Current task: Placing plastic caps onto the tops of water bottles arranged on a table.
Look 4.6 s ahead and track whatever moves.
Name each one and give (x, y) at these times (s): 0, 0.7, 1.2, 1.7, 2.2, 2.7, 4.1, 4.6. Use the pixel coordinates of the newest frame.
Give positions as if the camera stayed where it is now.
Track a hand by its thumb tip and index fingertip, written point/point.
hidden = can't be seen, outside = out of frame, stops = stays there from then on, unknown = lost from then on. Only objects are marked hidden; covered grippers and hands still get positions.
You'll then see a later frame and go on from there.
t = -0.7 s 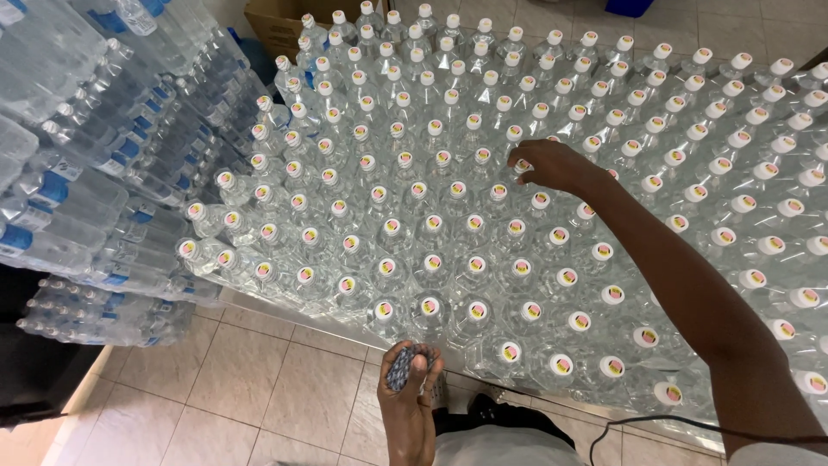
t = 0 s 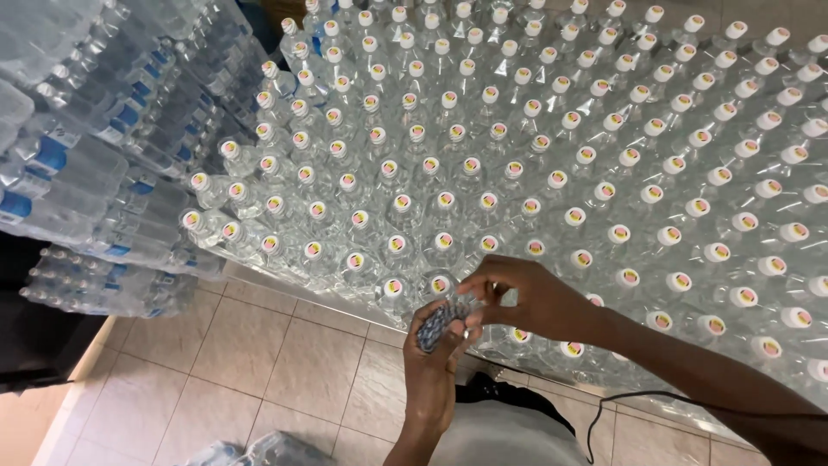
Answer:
bundle of clear plastic cap seals: (440, 324) (442, 326) (443, 323) (468, 322) (485, 322) (448, 330) (476, 320) (499, 322)
clear plastic cap seal: (463, 302) (571, 170) (578, 172) (572, 175) (712, 158) stops
clear plastic cap seal: hidden hidden hidden hidden (520, 300) (607, 150) hidden hidden
left hand: (458, 324)/(445, 304) (458, 331)/(446, 306) (455, 328)/(446, 303) (488, 322)/(476, 305) (517, 326)/(501, 305) (475, 326)/(461, 311) (488, 325)/(476, 300) (523, 326)/(512, 306)
right hand: (468, 319)/(460, 299) (564, 166)/(558, 154) (557, 186)/(562, 177) (562, 194)/(559, 178) (520, 312)/(516, 293) (612, 150)/(607, 138) (549, 240)/(548, 219) (543, 307)/(534, 283)

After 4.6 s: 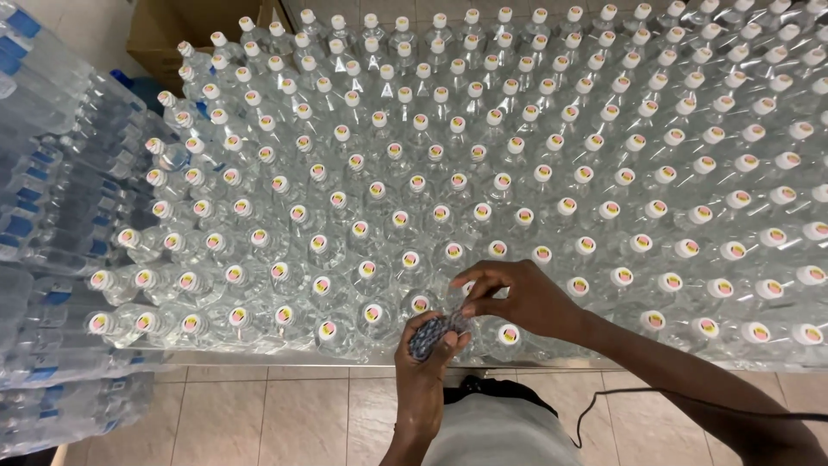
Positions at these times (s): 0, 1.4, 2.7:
clear plastic cap seal: (458, 303) (503, 179) hidden
left hand: (453, 332)/(442, 316) (435, 335)/(423, 320) (451, 332)/(441, 319)
right hand: (462, 311)/(452, 289) (504, 189)/(492, 179) (494, 231)/(487, 222)

